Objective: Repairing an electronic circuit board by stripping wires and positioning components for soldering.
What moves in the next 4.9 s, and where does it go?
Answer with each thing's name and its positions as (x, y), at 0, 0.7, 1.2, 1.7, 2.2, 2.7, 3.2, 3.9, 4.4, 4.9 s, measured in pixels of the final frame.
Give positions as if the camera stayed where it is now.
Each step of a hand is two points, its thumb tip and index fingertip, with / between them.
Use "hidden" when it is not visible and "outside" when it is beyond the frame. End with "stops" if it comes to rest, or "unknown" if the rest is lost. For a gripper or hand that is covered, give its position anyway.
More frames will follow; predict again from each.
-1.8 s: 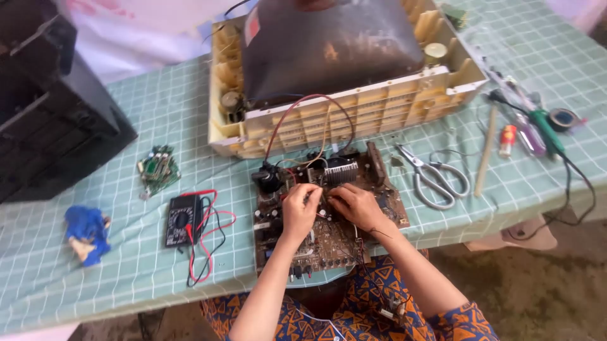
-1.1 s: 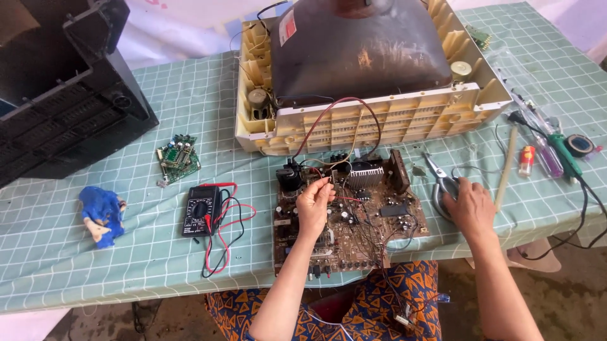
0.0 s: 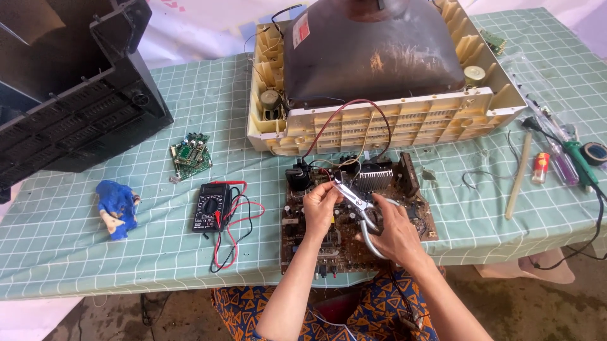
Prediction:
grey-handled scissors: (366, 210) (373, 204) (373, 203) (374, 204) (377, 204) (381, 207) (372, 211) stops
right hand: (360, 237)/(375, 196) (375, 224)/(379, 186) (374, 222)/(377, 186) (375, 221)/(377, 190) (371, 226)/(384, 190) (368, 237)/(394, 184) (373, 229)/(375, 192) (367, 226)/(370, 193) (369, 227)/(370, 196) (359, 243)/(373, 191)

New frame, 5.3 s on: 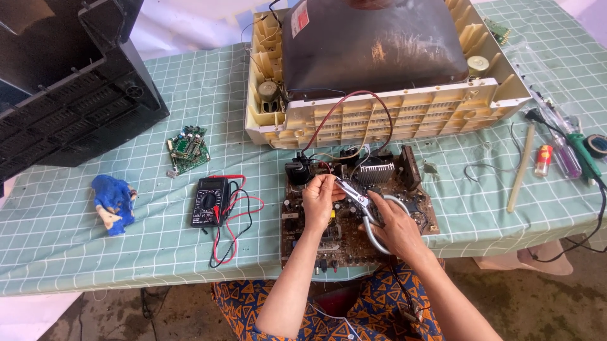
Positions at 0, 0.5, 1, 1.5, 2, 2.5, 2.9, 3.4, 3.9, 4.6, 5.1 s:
grey-handled scissors: (368, 207) (368, 207) (369, 206) (369, 208) (373, 208) (463, 185) (452, 177) (439, 157) stops
left hand: (332, 176)/(337, 178) (332, 176)/(337, 178) (332, 176)/(338, 177) (332, 177)/(338, 176) (333, 178)/(339, 177) (330, 177)/(336, 177) (334, 175)/(339, 176) (334, 173)/(339, 175) (342, 180)/(341, 177) (345, 176)/(347, 179) (344, 176)/(346, 178)
right hand: (368, 226)/(371, 190) (368, 225)/(368, 192) (367, 224)/(368, 193) (368, 225)/(367, 195) (370, 226)/(371, 196) (450, 204)/(474, 182) (444, 197)/(459, 182) (357, 182)/(355, 179) (347, 177)/(345, 178) stops

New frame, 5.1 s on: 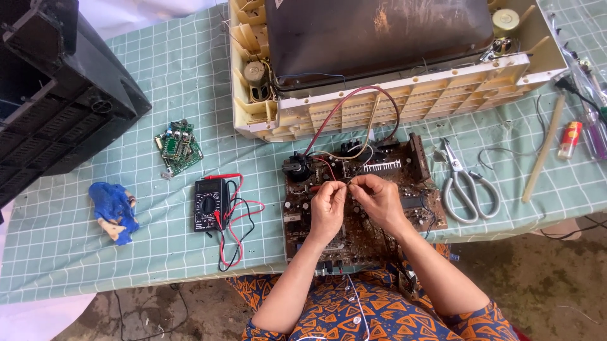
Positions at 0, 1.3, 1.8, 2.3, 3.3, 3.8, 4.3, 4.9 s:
right hand: (352, 188)/(351, 187) (356, 179)/(357, 175) (382, 167)/(378, 166) (476, 187)/(474, 199) (459, 167)/(461, 152) (412, 190)/(411, 181) (365, 198)/(369, 194) (355, 192)/(355, 185)

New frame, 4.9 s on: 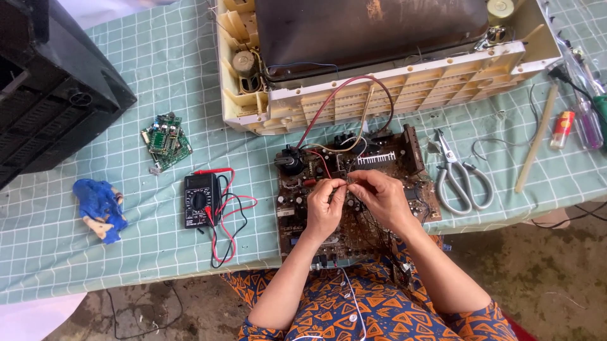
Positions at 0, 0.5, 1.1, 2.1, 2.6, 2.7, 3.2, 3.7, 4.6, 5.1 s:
thin red wire: (323, 164) (322, 164) (320, 165) (301, 171) (312, 179) (312, 178) (307, 185) (306, 178) (311, 185) (309, 185)
left hand: (346, 185)/(349, 184) (340, 186)/(344, 184) (341, 186)/(344, 188) (280, 192)/(284, 188) (317, 201)/(321, 197) (319, 201)/(324, 198) (321, 208)/(322, 204) (321, 202)/(324, 200) (324, 206)/(327, 206) (326, 212)/(325, 211)
right hand: (351, 186)/(351, 179) (348, 186)/(349, 186) (364, 172)/(360, 178) (384, 185)/(381, 183) (395, 207)/(393, 205) (394, 210)/(393, 208) (401, 221)/(403, 213) (393, 195)/(391, 192) (346, 197)/(343, 194) (395, 131)/(402, 112)

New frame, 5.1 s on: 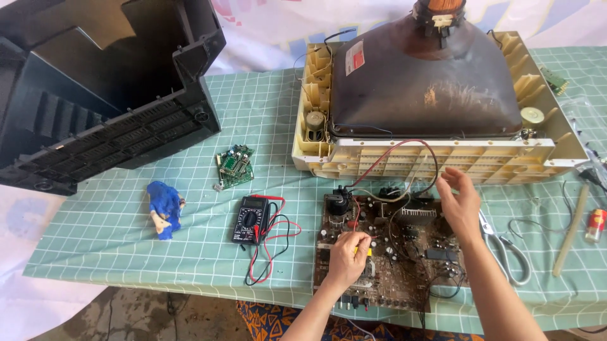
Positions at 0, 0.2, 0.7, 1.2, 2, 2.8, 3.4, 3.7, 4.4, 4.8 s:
thick red cable with black suction cap: (410, 140) (410, 140) (407, 141) (407, 143) (395, 165) (397, 156) (409, 159) (401, 146) (383, 133) (375, 125)
right hand: (439, 182)/(446, 170) (426, 183)/(440, 166) (460, 171)/(457, 169) (459, 192)/(460, 184) (425, 250)/(418, 241) (430, 235)/(430, 224) (494, 164)/(500, 160) (462, 110)/(465, 110) (440, 99)/(437, 89) (429, 102)/(430, 98)

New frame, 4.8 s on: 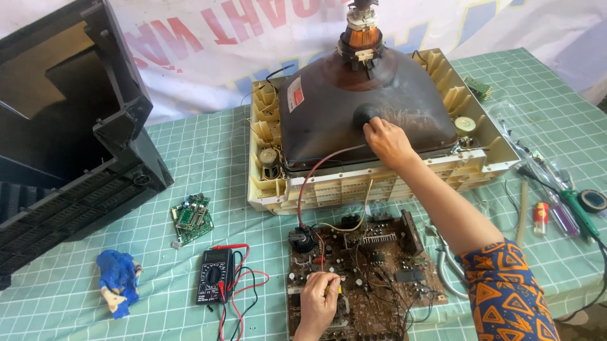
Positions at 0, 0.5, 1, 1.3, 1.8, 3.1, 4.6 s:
thick red cable with black suction cap: (324, 160) (325, 163) (332, 171) (333, 174) (346, 161) stops
beige wire: (348, 229) (348, 229) (348, 229) (348, 229) (348, 229) (336, 243) (327, 250)
left hand: (339, 280)/(338, 281) (338, 282)/(338, 282) (337, 281)/(337, 280) (338, 280)/(337, 279) (338, 284)/(337, 281) (332, 269)/(335, 268) (348, 283)/(350, 274)
right hand: (371, 132)/(370, 128) (377, 128)/(372, 114) (381, 126)/(376, 111) (384, 131)/(379, 120) (376, 174)/(382, 142) (349, 273)/(343, 271) (358, 292)/(356, 288)

